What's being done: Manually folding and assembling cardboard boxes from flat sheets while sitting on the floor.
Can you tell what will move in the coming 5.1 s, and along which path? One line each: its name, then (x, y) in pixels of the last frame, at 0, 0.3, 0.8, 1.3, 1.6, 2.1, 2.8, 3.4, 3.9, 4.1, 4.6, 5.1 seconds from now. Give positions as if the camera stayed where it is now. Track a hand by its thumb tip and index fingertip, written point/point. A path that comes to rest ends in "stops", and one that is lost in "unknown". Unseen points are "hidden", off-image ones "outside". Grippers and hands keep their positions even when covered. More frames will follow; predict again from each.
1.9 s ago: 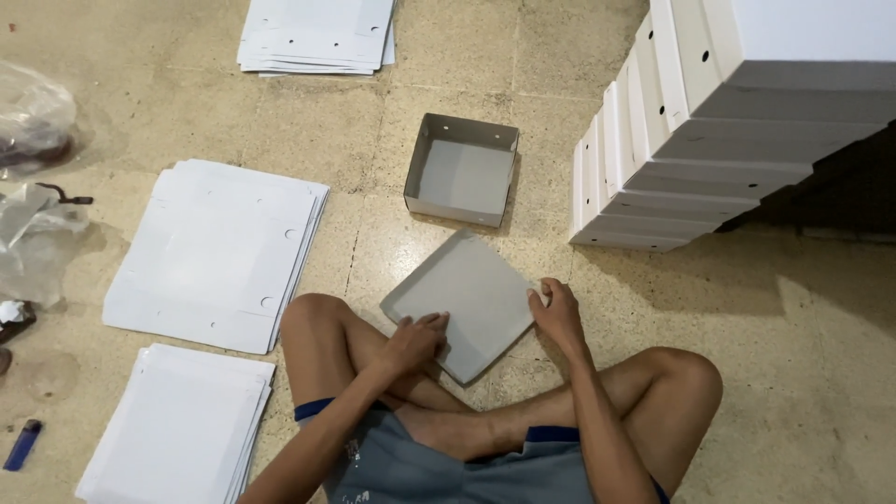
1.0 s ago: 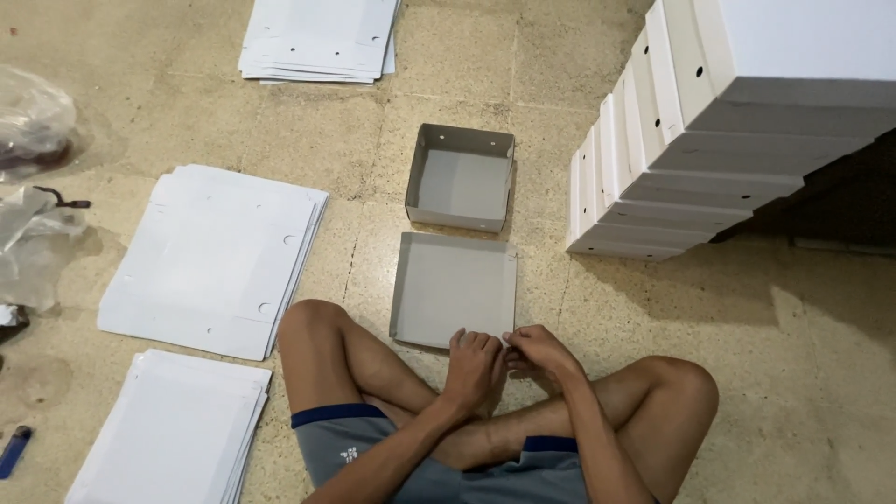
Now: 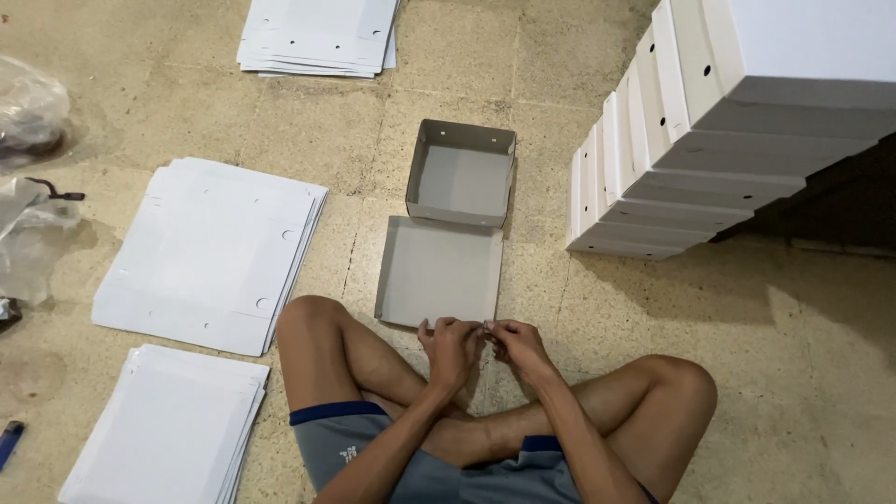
shallow grey cardboard box lid: (440, 273) (438, 275) (438, 273) (434, 280) (434, 280) (435, 279) (451, 283) (445, 287) (455, 291) (461, 291) (465, 295) (467, 294)
left hand: (478, 331)/(481, 328) (476, 330)/(480, 327) (478, 330)/(483, 325) (482, 333)/(486, 328) (480, 334)/(484, 327) (484, 335)/(487, 325) (493, 344)/(501, 333) (485, 347)/(490, 343) (483, 356)/(487, 349) (433, 316)/(419, 304) (403, 330)/(401, 342) (403, 323)/(405, 339)
right hand: (489, 326)/(488, 333) (486, 328)/(484, 333) (485, 327)/(484, 333) (485, 328)/(484, 334) (486, 330)/(484, 334) (487, 327)/(484, 332) (501, 337)/(501, 342) (494, 341)/(498, 347) (496, 346)/(508, 361) (495, 348)/(511, 360) (501, 345)/(520, 355) (503, 347)/(524, 352)

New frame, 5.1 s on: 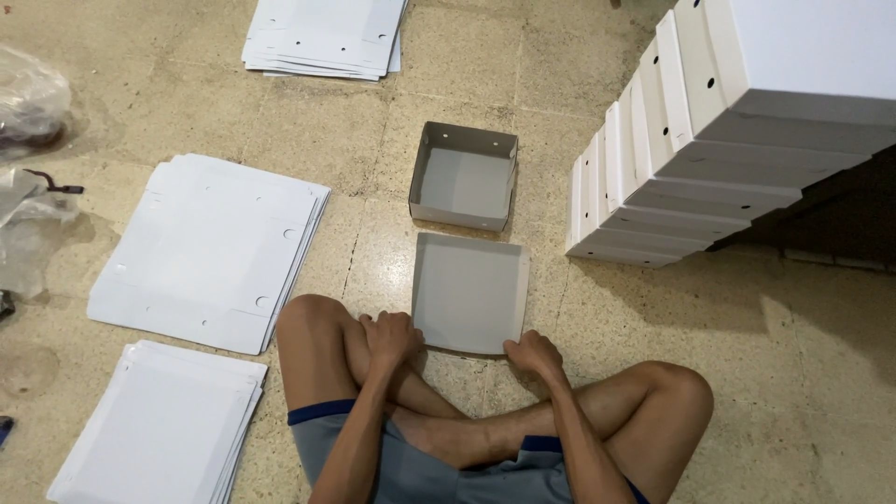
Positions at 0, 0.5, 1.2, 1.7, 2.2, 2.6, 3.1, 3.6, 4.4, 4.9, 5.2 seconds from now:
shallow grey cardboard box lid: (469, 294) (469, 302) (471, 303) (471, 309) (471, 323) stops
left hand: (405, 321)/(406, 337) (406, 336)/(402, 344) (539, 254)/(535, 250) (525, 264)/(525, 256) (528, 287)/(529, 282) (525, 291)/(530, 287) (525, 297)/(530, 289) stops
right hand: (503, 347)/(523, 353) (502, 356)/(528, 361) (528, 307)/(528, 312) (527, 311)/(528, 314) (536, 300)/(532, 299) stops

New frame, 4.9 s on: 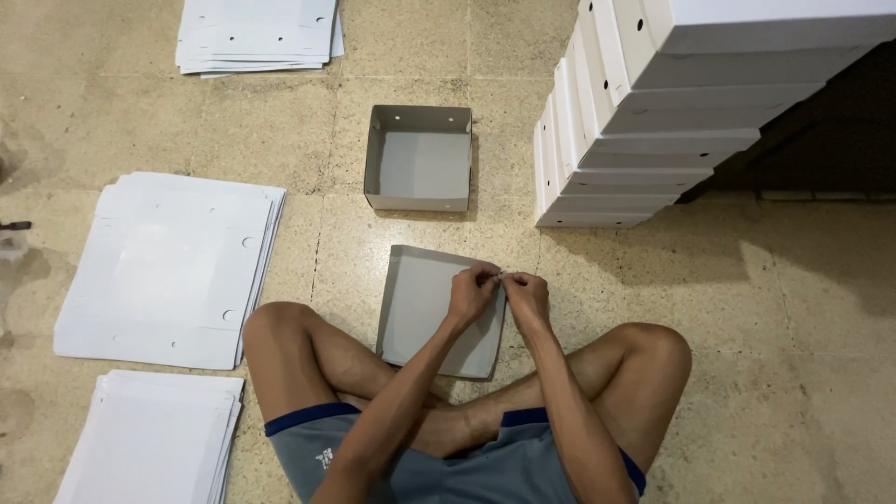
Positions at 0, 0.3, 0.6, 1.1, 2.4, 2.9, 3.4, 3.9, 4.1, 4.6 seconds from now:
left hand: (497, 280)/(498, 275) (495, 280)/(498, 275) (497, 280)/(500, 276) (498, 279)/(501, 275) (390, 276)/(393, 264) (394, 260)/(387, 251) (396, 262)/(400, 247) (406, 250)/(408, 252) (404, 246)/(407, 248) (442, 235)/(446, 236)
right hand: (508, 280)/(500, 283) (507, 279)/(501, 283) (506, 278)/(502, 282) (510, 274)/(503, 280) (505, 284)/(507, 293) (508, 286)/(511, 297) (504, 287)/(509, 298) (504, 288)/(508, 298) (507, 289)/(509, 299) (492, 315)/(511, 308)

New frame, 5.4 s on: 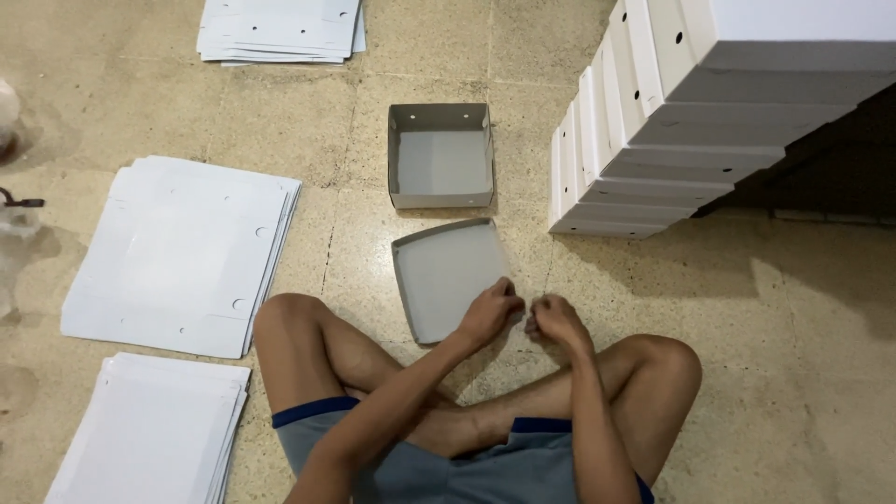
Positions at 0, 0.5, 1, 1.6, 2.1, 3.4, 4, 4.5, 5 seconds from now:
shallow grey cardboard box lid: (452, 279) (447, 270) (445, 269) (437, 264) (423, 257) (421, 263) (427, 265) (415, 268) (417, 268)
left hand: (519, 314)/(521, 309) (494, 335)/(495, 332) (483, 329)/(478, 329) (477, 325)/(473, 324) (463, 312)/(463, 308) (465, 318)/(471, 312) (470, 324)/(475, 317) (466, 320)/(469, 314) (466, 323)/(467, 321)
right hand: (522, 311)/(521, 319) (495, 318)/(494, 322) (491, 322)/(493, 334) (488, 316)/(483, 333) (475, 309)/(470, 314) (472, 312)/(469, 317) (477, 315)/(473, 326) stops

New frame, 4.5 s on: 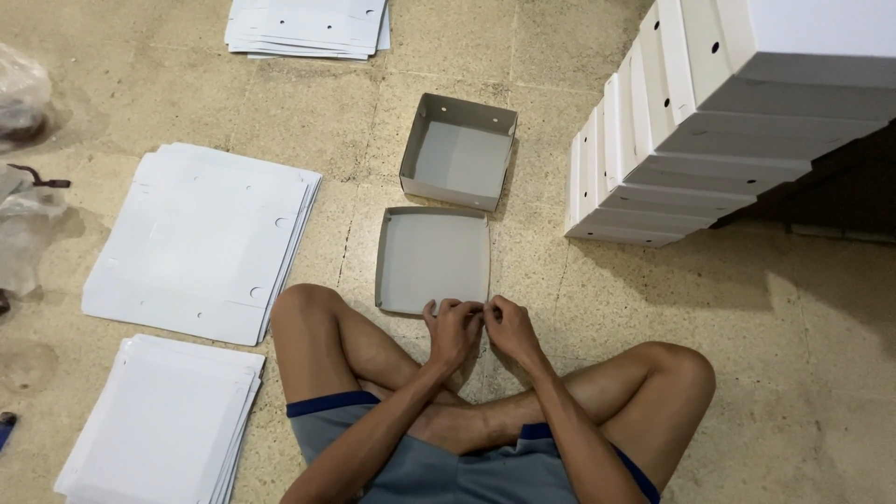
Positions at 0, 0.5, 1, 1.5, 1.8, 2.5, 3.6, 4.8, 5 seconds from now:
shallow grey cardboard box lid: (433, 260) (434, 261) (443, 264) (454, 269) (458, 270) (468, 274) stops
left hand: (480, 315)/(483, 309) (480, 318)/(480, 316) (481, 324)/(483, 315) (405, 276)/(393, 264) (411, 289)/(399, 275) (418, 309)/(410, 309) (421, 308)/(415, 310) stops
right hand: (488, 307)/(487, 319) (486, 308)/(489, 323) (490, 314)/(495, 328) (499, 316)/(502, 331) (503, 318)/(507, 331) (516, 320)/(520, 332) stops

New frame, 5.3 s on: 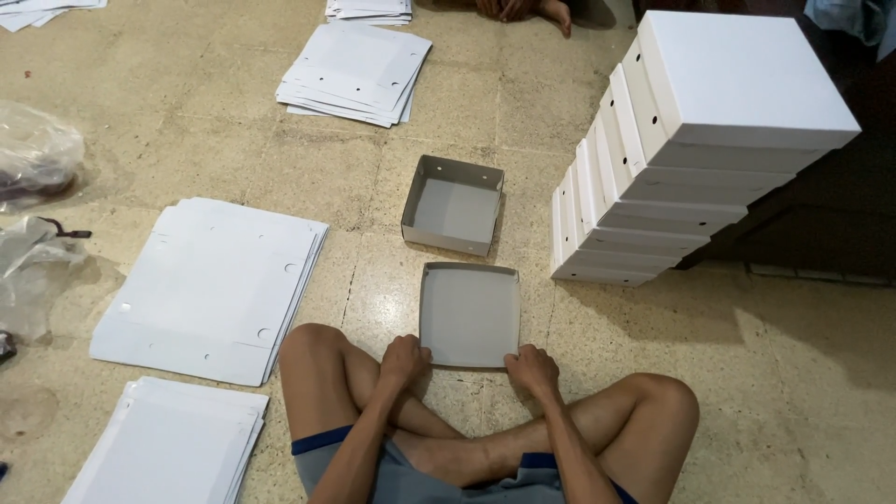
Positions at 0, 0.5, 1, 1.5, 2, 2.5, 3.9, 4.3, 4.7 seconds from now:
shallow grey cardboard box lid: (469, 316) (469, 314) (471, 313) (469, 313) (470, 307) (471, 299) (474, 297) (478, 308) (469, 332)
left hand: (423, 349)/(416, 357) (423, 349)/(415, 356) (423, 347)/(416, 356) (424, 348)/(416, 354) (422, 339)/(417, 346) (422, 329)/(419, 306) (429, 320)/(422, 312) (424, 321)/(426, 327) (411, 310)/(405, 308)
right hand: (511, 360)/(518, 368) (511, 357)/(519, 366) (512, 358)/(519, 365) (513, 358)/(518, 366) (511, 350)/(514, 367) (507, 341)/(515, 313) (525, 322)/(531, 314) (525, 333)/(531, 320) (512, 362)/(521, 340)

